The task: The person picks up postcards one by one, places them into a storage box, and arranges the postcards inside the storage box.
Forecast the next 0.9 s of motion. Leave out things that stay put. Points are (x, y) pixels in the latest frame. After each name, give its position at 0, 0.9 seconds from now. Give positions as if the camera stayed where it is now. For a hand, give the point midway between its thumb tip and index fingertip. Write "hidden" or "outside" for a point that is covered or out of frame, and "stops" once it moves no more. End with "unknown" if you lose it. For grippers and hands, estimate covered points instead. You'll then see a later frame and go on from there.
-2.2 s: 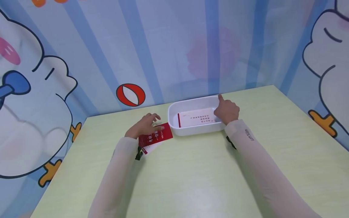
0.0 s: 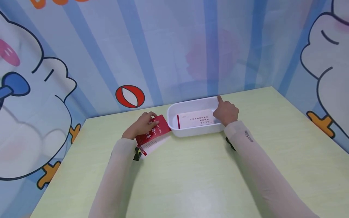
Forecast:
red postcard: (153, 130) (150, 123)
left hand: (159, 120) (156, 113)

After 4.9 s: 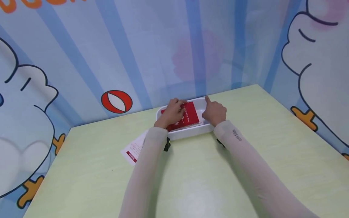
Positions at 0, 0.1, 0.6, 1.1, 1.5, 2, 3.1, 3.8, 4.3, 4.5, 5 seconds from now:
red postcard: (181, 117) (181, 116) (182, 117) (183, 117) (184, 117) (184, 119) (185, 120) stops
left hand: (185, 107) (186, 107) (189, 112) (189, 113) (189, 114) (190, 115) (190, 120) (190, 119) stops

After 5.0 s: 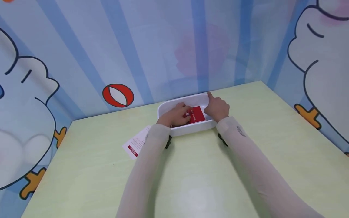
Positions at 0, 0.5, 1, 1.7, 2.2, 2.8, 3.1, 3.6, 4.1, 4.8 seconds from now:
white postcard with red label: (139, 142) (139, 142) (139, 142) (139, 142) (139, 142) (139, 142) (142, 143) (143, 142) (144, 141) (146, 137)
left hand: (190, 113) (180, 107) (178, 109) (169, 107) (157, 106) (152, 118) (153, 126) (154, 129) (157, 128) (159, 125)

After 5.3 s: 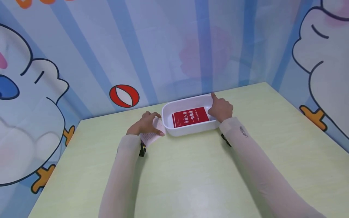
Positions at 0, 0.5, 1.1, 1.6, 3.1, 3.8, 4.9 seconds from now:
white postcard with red label: (151, 133) (150, 131) (148, 130) (146, 126) (159, 120) (170, 116) (185, 112)
left hand: (163, 125) (163, 124) (160, 122) (158, 117) (168, 111) (178, 106) (188, 101)

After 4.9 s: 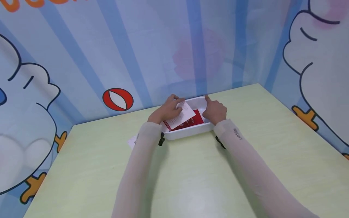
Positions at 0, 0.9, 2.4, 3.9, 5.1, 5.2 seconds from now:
white postcard with red label: (179, 115) (183, 115) (187, 117) (185, 116) (186, 118) (186, 119)
left hand: (183, 103) (185, 104) (183, 111) (182, 113) (183, 116) (183, 116)

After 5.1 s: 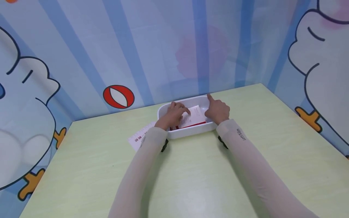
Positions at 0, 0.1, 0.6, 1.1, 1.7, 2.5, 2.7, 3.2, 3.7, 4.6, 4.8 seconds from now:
left hand: (185, 115) (185, 115) (185, 115) (185, 115) (186, 115) (187, 112) (184, 109) (170, 106) (155, 109) (148, 128) (147, 129)

